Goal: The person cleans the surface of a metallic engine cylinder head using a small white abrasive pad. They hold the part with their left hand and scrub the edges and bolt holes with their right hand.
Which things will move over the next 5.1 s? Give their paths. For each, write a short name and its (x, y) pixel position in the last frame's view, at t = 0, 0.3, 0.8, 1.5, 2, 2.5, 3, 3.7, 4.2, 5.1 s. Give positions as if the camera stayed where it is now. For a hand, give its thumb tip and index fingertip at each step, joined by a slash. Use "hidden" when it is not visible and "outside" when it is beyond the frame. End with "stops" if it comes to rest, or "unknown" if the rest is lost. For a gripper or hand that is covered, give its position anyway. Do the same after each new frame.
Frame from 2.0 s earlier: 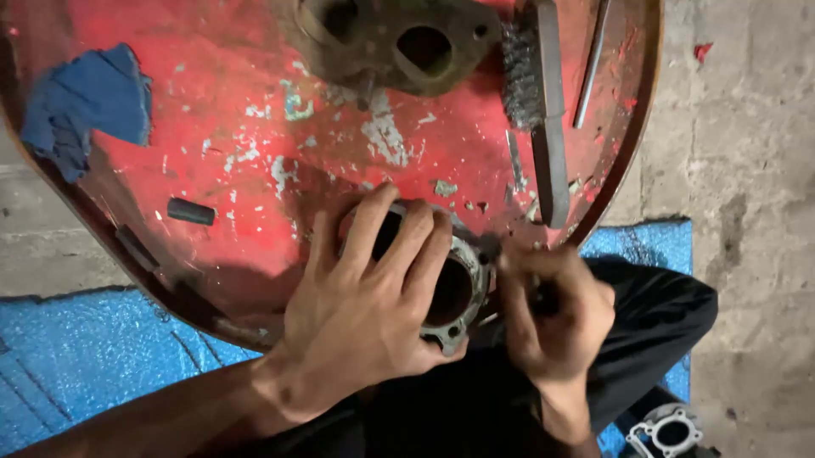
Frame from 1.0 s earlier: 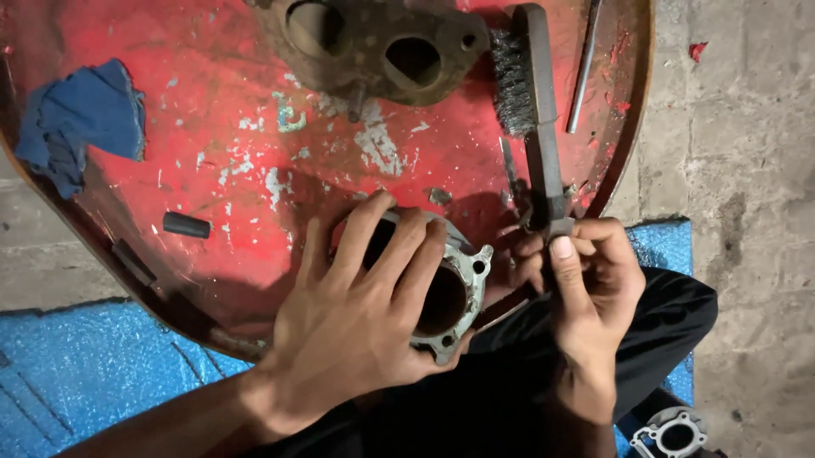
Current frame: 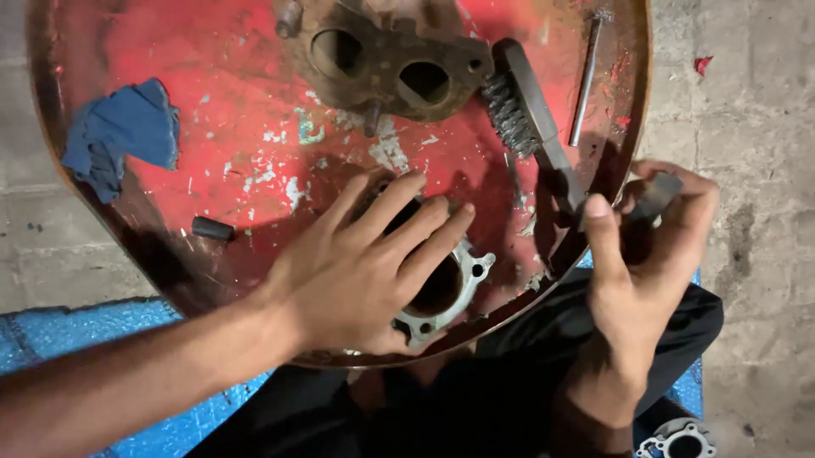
small white-grey abrasive pad: (655, 198) (579, 252) (479, 324) (466, 324) (462, 322) (455, 332) (464, 325) (456, 328) (471, 316) (480, 317)
left hand: (415, 332)/(461, 207) (390, 346)/(468, 235) (432, 356)/(462, 232) (428, 347)/(455, 237) (427, 343)/(455, 234) (426, 346)/(460, 232) (425, 356)/(458, 232) (426, 347)/(457, 232) (430, 345)/(459, 228) (434, 350)/(460, 229)
right hand: (596, 204)/(646, 173) (585, 243)/(544, 230) (497, 330)/(499, 310) (473, 334)/(476, 326) (474, 330)/(471, 328) (463, 331)/(465, 332) (475, 321)/(473, 328) (472, 327)/(469, 327) (484, 328)/(480, 322) (497, 329)/(493, 327)

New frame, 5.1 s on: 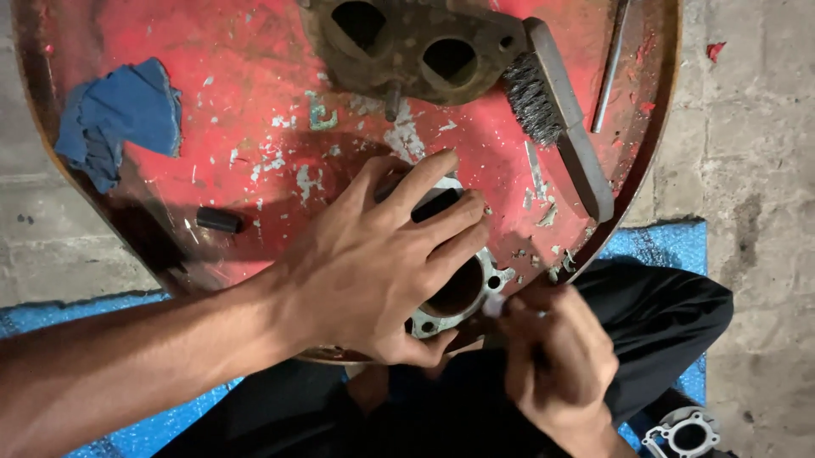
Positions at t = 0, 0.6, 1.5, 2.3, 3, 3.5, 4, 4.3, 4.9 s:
silver engine cylinder head: (442, 258) (445, 258) (446, 259) (446, 260) (435, 264) (424, 267) (426, 264) (428, 262) (432, 258)
small white-grey abrasive pad: (495, 305) (481, 316) (495, 298) (482, 314) (536, 287) (511, 307) (497, 287) (508, 274) (502, 268)
left hand: (449, 340)/(480, 214) (449, 337)/(479, 215) (452, 340)/(479, 216) (446, 348)/(481, 219) (446, 354)/(498, 204) (441, 344)/(468, 223) (462, 324)/(463, 217) (476, 305)/(456, 205) (469, 307)/(463, 203)
right hand: (513, 318)/(510, 316) (497, 318)/(496, 326) (509, 307)/(511, 311) (494, 316)/(496, 327) (551, 295)/(560, 288) (532, 318)/(531, 304) (506, 306)/(521, 289) (516, 292)/(530, 275) (508, 290)/(518, 296)

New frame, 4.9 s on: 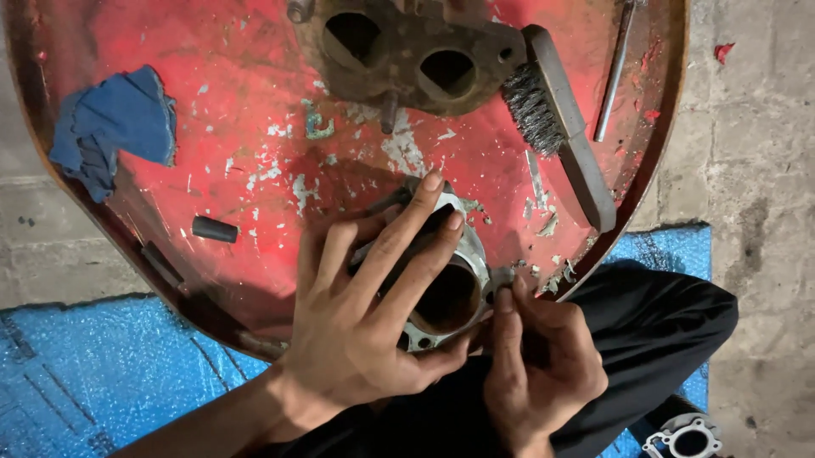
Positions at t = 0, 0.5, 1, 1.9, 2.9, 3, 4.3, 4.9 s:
small white-grey abrasive pad: (502, 279) (496, 282) (493, 281) (488, 276) (491, 286) (490, 288) (488, 276) (483, 272)
right hand: (509, 301)/(518, 307) (503, 305)/(515, 315) (500, 299)/(511, 294) (498, 294)/(510, 289) (505, 308)/(517, 298) (504, 313)/(512, 294) (508, 300)/(510, 279) (500, 295)/(500, 277)

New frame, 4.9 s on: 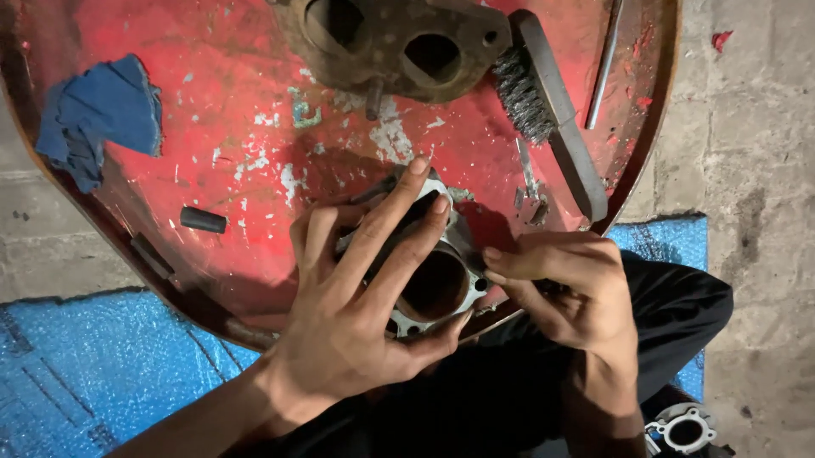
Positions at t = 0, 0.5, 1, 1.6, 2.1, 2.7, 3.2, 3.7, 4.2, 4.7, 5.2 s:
small white-grey abrasive pad: (475, 262) (481, 274) (480, 280) (484, 283) (483, 292) (522, 252) (495, 295) (468, 318) (471, 308) (472, 303) (482, 291)
left hand: (466, 304)/(446, 200) (466, 309)/(445, 205) (471, 306)/(446, 203) (471, 309)/(445, 204) (467, 311)/(447, 202) (471, 321)/(450, 207) (436, 334)/(460, 212) (437, 333)/(453, 220) (438, 331)/(451, 221) (439, 329)/(452, 220) (440, 328)/(457, 212)
right hand: (492, 285)/(492, 266) (502, 297)/(498, 280) (497, 304)/(495, 284) (505, 306)/(506, 289) (506, 317)/(494, 294) (537, 270)/(552, 267) (516, 303)/(511, 277) (481, 317)/(482, 316) (487, 305)/(486, 309) (486, 295)/(490, 301) (498, 283)/(501, 288)

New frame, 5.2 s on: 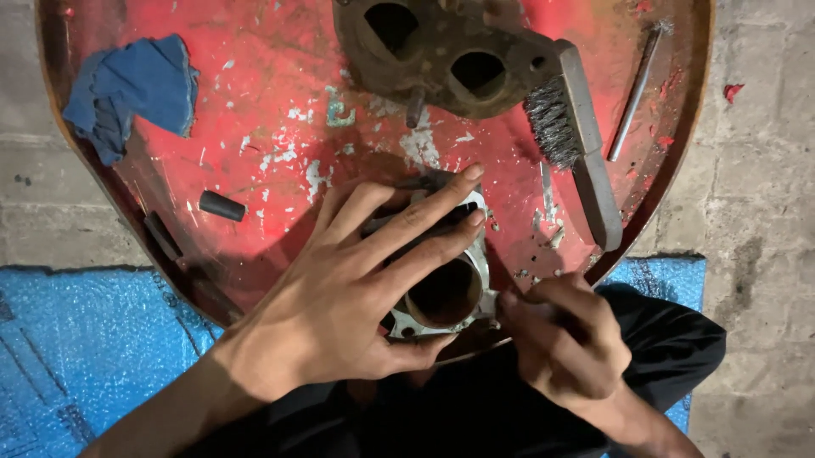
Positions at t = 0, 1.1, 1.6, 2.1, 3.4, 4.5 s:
small white-grey abrasive pad: (490, 304) (501, 301) (504, 310) (496, 324) (508, 298) (507, 293)
left hand: (448, 335)/(482, 223) (455, 326)/(490, 221) (452, 325)/(488, 222) (451, 326)/(491, 222) (454, 325)/(487, 220) (457, 321)/(490, 219)
right hand: (506, 298)/(510, 303) (527, 316)/(516, 306) (532, 322)/(520, 310) (513, 331)/(507, 325) (514, 317)/(530, 298) (520, 309)/(529, 302)

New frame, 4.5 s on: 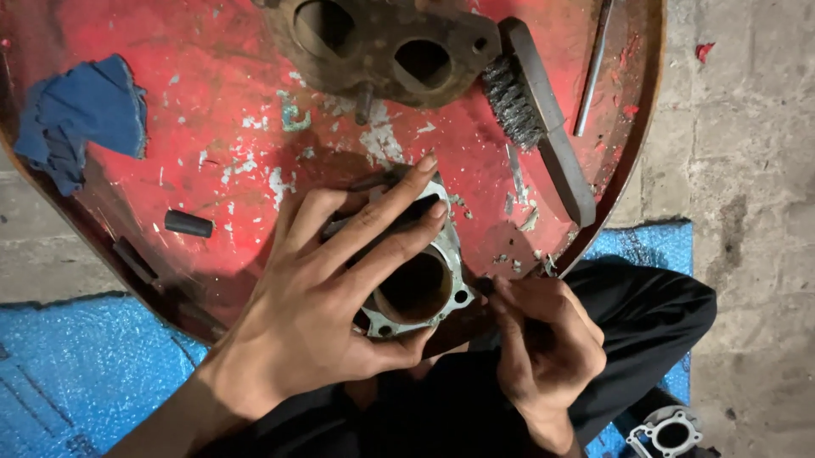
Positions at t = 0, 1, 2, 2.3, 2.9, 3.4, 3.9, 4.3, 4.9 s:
small white-grey abrasive pad: (483, 286) (487, 305) (458, 314) (466, 302) (462, 305) (458, 304) (452, 318) (453, 312) (458, 297)
right hand: (497, 301)/(503, 293) (509, 318)/(513, 304) (479, 326)/(470, 315) (479, 307)/(478, 303) (479, 310)/(477, 302) (474, 301)/(472, 301) (470, 335)/(462, 322) (466, 316)/(463, 312) (469, 296)/(469, 298)

